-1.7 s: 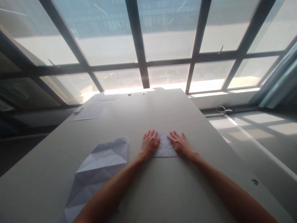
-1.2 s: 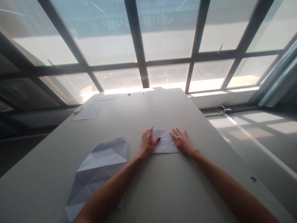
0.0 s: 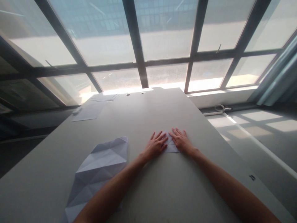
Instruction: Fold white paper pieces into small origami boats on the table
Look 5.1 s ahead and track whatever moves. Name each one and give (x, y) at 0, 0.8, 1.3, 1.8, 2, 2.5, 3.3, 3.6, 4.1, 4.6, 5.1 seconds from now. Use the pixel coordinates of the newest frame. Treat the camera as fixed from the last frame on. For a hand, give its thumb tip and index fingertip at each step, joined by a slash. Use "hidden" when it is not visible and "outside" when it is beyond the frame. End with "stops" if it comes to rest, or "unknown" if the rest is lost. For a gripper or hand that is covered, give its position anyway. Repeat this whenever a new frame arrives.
left hand: (167, 145)/(170, 138) (168, 145)/(166, 134) (167, 144)/(168, 136) (164, 141)/(159, 132) (155, 137)/(152, 130) (164, 144)/(167, 136) (164, 144)/(167, 135) (163, 142)/(165, 134) (169, 148)/(170, 137) (166, 146)/(170, 138) (169, 151)/(169, 135)
right hand: (173, 138)/(169, 132) (168, 140)/(165, 134) (168, 140)/(168, 132) (167, 143)/(166, 134) (168, 143)/(166, 134) (168, 141)/(168, 132) (171, 138)/(172, 130) (167, 142)/(164, 136) (175, 135)/(171, 134) (172, 139)/(166, 134) (170, 141)/(165, 135)

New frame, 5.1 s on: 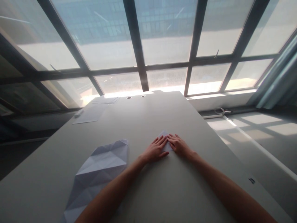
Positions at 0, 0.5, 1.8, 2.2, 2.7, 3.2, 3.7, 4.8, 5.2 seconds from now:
small folded white origami paper: (166, 143) (166, 147) (165, 148) (164, 148) (164, 148) (164, 149) (163, 148) (165, 142) (165, 140)
left hand: (169, 154)/(169, 138) (165, 144)/(168, 144) (163, 144)/(164, 135) (162, 145)/(164, 138) (160, 144)/(162, 136) (162, 144)/(165, 136) (160, 142)/(164, 137) (167, 149)/(166, 138) (167, 147)/(168, 141)
right hand: (170, 143)/(165, 138) (168, 144)/(166, 145) (166, 148)/(163, 146) (167, 148)/(165, 147) (167, 148)/(166, 148) (166, 148)/(165, 147) (169, 147)/(163, 145) (171, 149)/(166, 139) (169, 147)/(164, 141)

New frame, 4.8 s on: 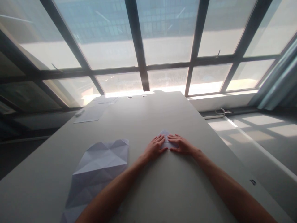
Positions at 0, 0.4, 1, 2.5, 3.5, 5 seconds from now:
left hand: (167, 149)/(167, 138) (167, 147)/(168, 141) (162, 141)/(164, 142) (168, 146)/(169, 137) (157, 140)/(155, 132) (165, 145)/(166, 138)
right hand: (171, 149)/(166, 139) (169, 147)/(165, 141) (177, 139)/(173, 139) (166, 144)/(167, 135) (173, 140)/(175, 131) (170, 143)/(168, 138)

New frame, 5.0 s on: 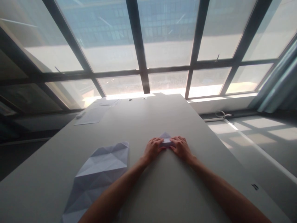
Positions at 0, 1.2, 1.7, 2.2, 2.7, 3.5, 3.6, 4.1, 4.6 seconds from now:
left hand: (165, 147)/(166, 140) (167, 149)/(167, 139) (160, 144)/(155, 137) (159, 143)/(159, 136) (160, 144)/(160, 140) (157, 139)/(155, 135) (157, 138)/(155, 137) (158, 140)/(159, 137) (157, 139)/(156, 132)
right hand: (170, 146)/(169, 141) (167, 149)/(166, 139) (173, 142)/(175, 136) (173, 142)/(174, 138) (173, 144)/(176, 140) (176, 139)/(176, 138) stops

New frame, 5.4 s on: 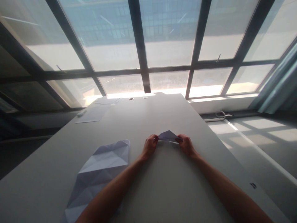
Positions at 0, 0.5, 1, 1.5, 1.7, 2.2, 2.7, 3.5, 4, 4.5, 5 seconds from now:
left hand: (158, 138)/(160, 138) (156, 136)/(156, 134) (158, 137)/(159, 134) (155, 138)/(155, 131) (157, 138)/(157, 134) (157, 136)/(157, 135) (159, 139)/(161, 140) (158, 137)/(159, 137) stops
right hand: (176, 139)/(175, 139) (176, 139)/(175, 139) (176, 138)/(175, 139) (176, 138)/(175, 139) (176, 138)/(175, 139) (176, 138)/(175, 139) (176, 138)/(175, 139) (182, 133)/(180, 132) (180, 135)/(178, 135) (180, 133)/(179, 134) (181, 132)/(180, 130)

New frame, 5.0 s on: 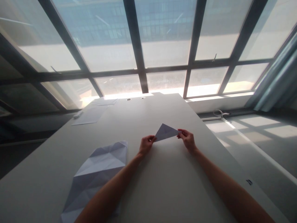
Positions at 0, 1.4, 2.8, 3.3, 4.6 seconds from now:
small folded white origami paper: (165, 133) (167, 143) (165, 147) stops
left hand: (157, 138)/(158, 138) (160, 151)/(170, 144) (166, 151)/(169, 141) stops
right hand: (179, 132)/(178, 130) (178, 137)/(177, 138) (170, 143)/(170, 135) (170, 141)/(171, 133) (173, 140)/(175, 132)

